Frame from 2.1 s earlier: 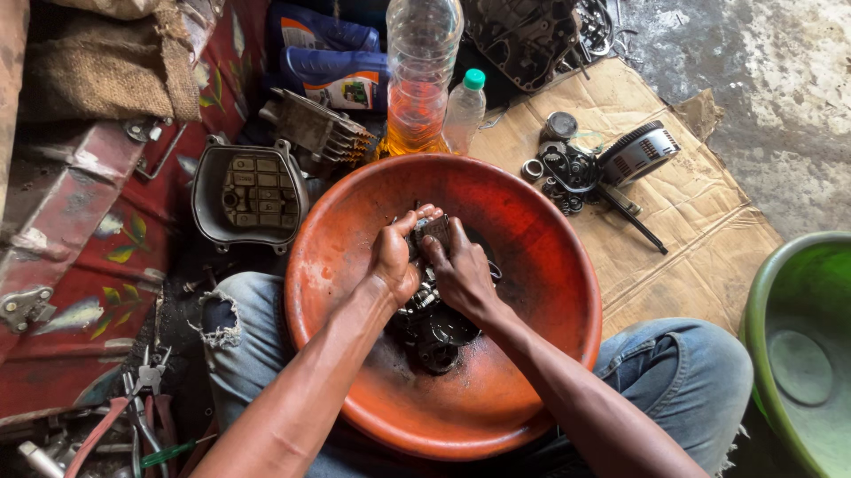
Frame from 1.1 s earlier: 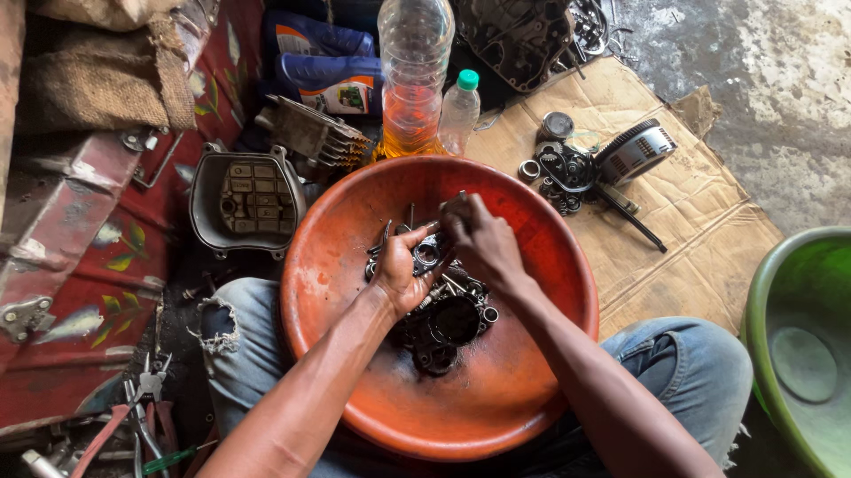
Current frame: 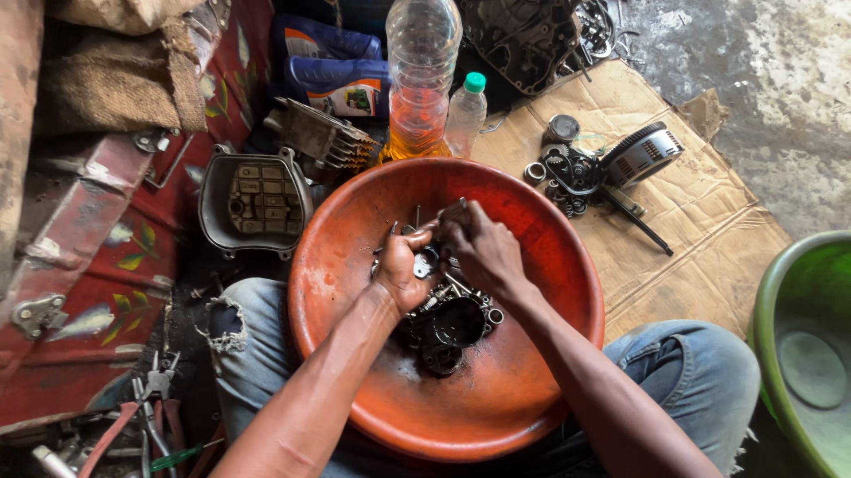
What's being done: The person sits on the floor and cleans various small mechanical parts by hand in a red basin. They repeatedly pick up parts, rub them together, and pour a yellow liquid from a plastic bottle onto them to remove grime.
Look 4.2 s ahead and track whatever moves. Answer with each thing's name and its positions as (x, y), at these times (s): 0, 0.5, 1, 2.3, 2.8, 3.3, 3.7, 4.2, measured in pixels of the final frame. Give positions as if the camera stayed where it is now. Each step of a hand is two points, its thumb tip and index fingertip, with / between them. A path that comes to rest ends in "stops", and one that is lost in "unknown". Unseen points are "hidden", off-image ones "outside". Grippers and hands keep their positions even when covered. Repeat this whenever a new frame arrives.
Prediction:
small dark oval metal flange: (424, 262) (405, 246) (415, 244) (413, 244) (413, 244) hidden hidden hidden
left hand: (427, 234)/(441, 220) (399, 222)/(408, 228) (407, 228)/(420, 228) (367, 205)/(441, 228) (369, 203)/(437, 224) (381, 212)/(438, 228) (384, 212)/(429, 224) (385, 215)/(433, 230)
right hand: (452, 227)/(459, 218) (455, 225)/(473, 214) (417, 269)/(417, 249) (420, 265)/(421, 256) (423, 262)/(422, 249) (425, 262)/(424, 246) (418, 259)/(420, 252) (416, 258)/(421, 246)

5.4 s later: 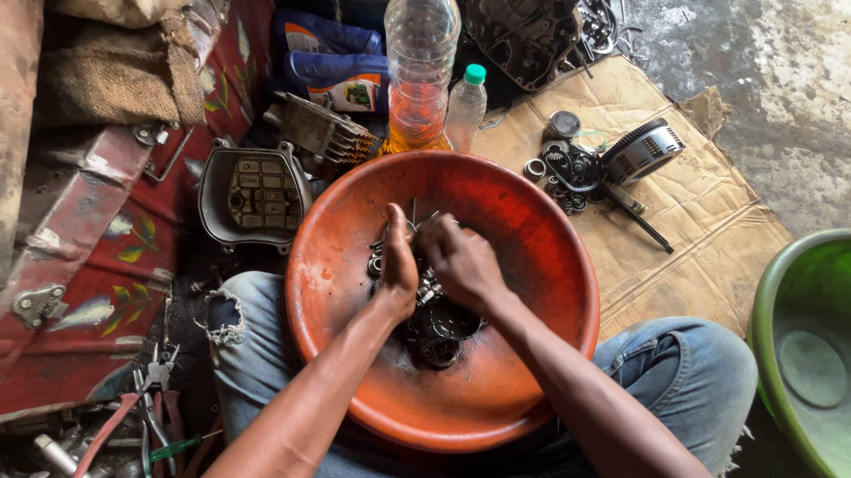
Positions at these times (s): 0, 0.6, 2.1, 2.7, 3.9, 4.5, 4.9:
small clear plastic bottle with green cap: (465, 109) (465, 109) (465, 109) (465, 109) (526, 175) (507, 192) (506, 182)
small gray piece of sandpaper: (425, 231) (472, 224) (463, 216) (466, 269) stops
left hand: (386, 208)/(415, 207) (415, 231)/(429, 239) (412, 230)/(430, 232) (401, 207)/(399, 257) (424, 235)/(433, 238) (423, 214)/(440, 241) (430, 221)/(449, 243)
right hand: (422, 241)/(427, 238) (467, 233)/(482, 225) (464, 226)/(472, 217) (498, 141)/(484, 151) (513, 189)/(518, 166) (494, 212)/(499, 185) (496, 200)/(501, 179)

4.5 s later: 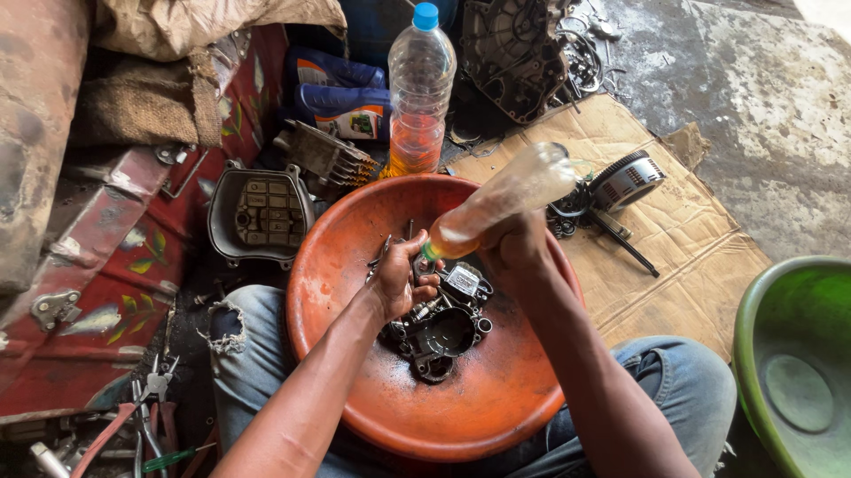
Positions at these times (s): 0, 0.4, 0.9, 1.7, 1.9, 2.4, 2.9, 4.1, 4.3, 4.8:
small clear plastic bottle with green cap: (499, 203) (498, 195) (502, 197) (486, 204) (483, 209) (495, 198) (509, 182) (457, 148) stops
small dark oval metal flange: (423, 268) (425, 268) (422, 253) (432, 268) (430, 271) (430, 252) hidden (419, 218) (406, 237) (429, 231)
left hand: (421, 226)/(437, 252) (427, 233)/(446, 254) (439, 248)/(439, 248) (430, 247)/(448, 249) (434, 253)/(444, 256) (441, 255)/(446, 248) (422, 234)/(417, 262) (409, 229)/(403, 227) (410, 238)/(405, 239) (418, 233)/(412, 239)
right hand: (488, 223)/(492, 198) (490, 213)/(494, 193) (490, 227)/(495, 198) (470, 230)/(482, 216) (476, 218)/(478, 206) (478, 225)/(488, 206) (515, 185)/(502, 184) (459, 248)/(459, 242) (452, 257)/(450, 250) (451, 281)/(456, 275)

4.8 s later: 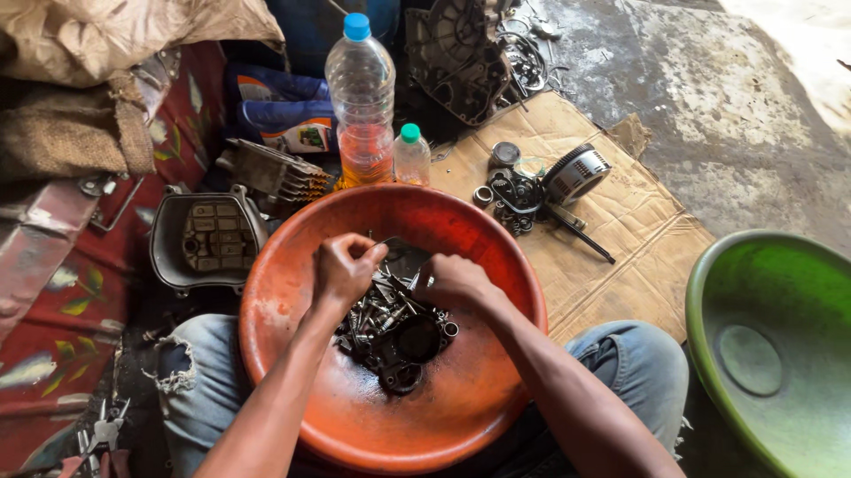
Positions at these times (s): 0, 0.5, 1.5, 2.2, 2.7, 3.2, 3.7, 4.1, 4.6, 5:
small dark oval metal flange: (392, 246) (442, 247) (544, 250) stops
small gray piece of sandpaper: (423, 284) (420, 280) (434, 244) (432, 255) (421, 256) (369, 277) (366, 274) (367, 278) (387, 258) (404, 254)
black domed metal engine cover: (412, 339) (412, 339) (409, 346) (373, 262) (367, 260) (358, 258) (354, 255) (356, 256) (353, 260) (351, 250)
left hand: (381, 249)/(375, 254) (454, 214)/(451, 221) (433, 337)/(410, 306) (341, 228)/(394, 236) (336, 227)/(382, 240) (343, 231)/(373, 251) (329, 229)/(362, 242) (326, 230)/(366, 242) (319, 232)/(362, 233) (316, 230)/(367, 236)
right hand: (418, 293)/(423, 287) (414, 294)/(427, 280) (437, 255)/(440, 243) (439, 258)/(430, 241) (428, 258)/(440, 258) (377, 285)/(383, 279) (375, 288)/(376, 278) (377, 286)/(380, 281) (389, 273)/(390, 262) (404, 267)/(409, 258)

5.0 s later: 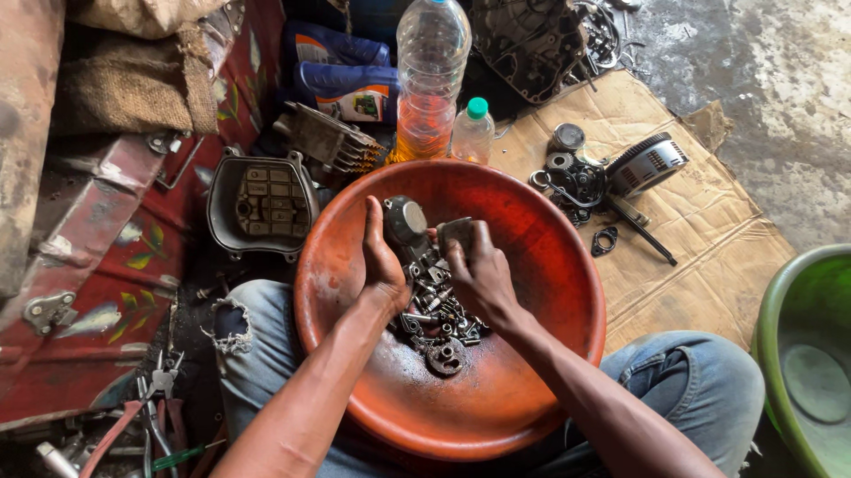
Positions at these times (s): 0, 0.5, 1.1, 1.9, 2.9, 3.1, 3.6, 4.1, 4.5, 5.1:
small gray piece of sandpaper: (455, 234) (450, 245) (448, 250) (450, 259) (467, 232) (436, 240) (448, 233) (429, 258) (451, 224) hidden
black domed metal engine cover: (406, 226) (428, 229) (413, 232) (421, 234) (409, 240) (402, 233) (408, 238) (412, 246) (423, 255) (422, 246)
left hand: (367, 201)/(417, 212) (418, 214)/(424, 232) (388, 204)/(415, 231) (413, 216)/(429, 234) (363, 204)/(426, 223) (360, 202)/(412, 215) (371, 200)/(419, 217) (387, 212)/(437, 239) (414, 214)/(439, 241) (416, 210)/(436, 238)
right hand: (453, 247)/(457, 237) (446, 254)/(453, 254) (437, 252)/(448, 240) (447, 257)/(451, 258) (467, 236)/(482, 234) (439, 248)/(443, 231) (446, 240)/(451, 229) (434, 270)/(425, 249) (456, 236)/(457, 217) (461, 236)/(456, 229)

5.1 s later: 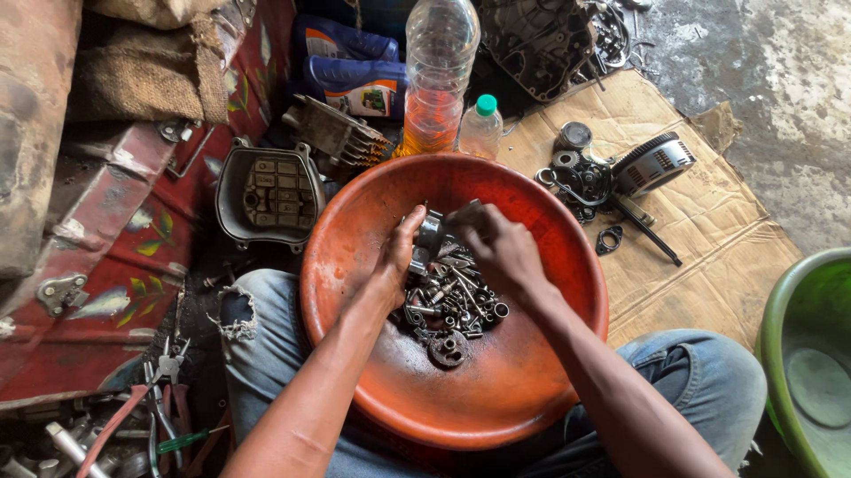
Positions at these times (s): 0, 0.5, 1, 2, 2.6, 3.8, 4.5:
small gray piece of sandpaper: hidden hidden (431, 246) hidden hidden (446, 244) (474, 223)
black domed metal engine cover: (427, 240) (435, 231) (417, 222) (420, 222) (424, 228) (410, 235) (412, 238)
left hand: (422, 204)/(441, 233) (430, 209)/(433, 228) (425, 197)/(411, 214) (428, 203)/(426, 215) (426, 214)/(424, 214) (397, 206)/(410, 214) (381, 196)/(422, 212)
right hand: (466, 230)/(461, 224) (460, 245)/(444, 226) (431, 263)/(431, 248) (447, 262)/(448, 253) (453, 266)/(442, 254) (437, 259)/(446, 258) (470, 232)/(479, 230)

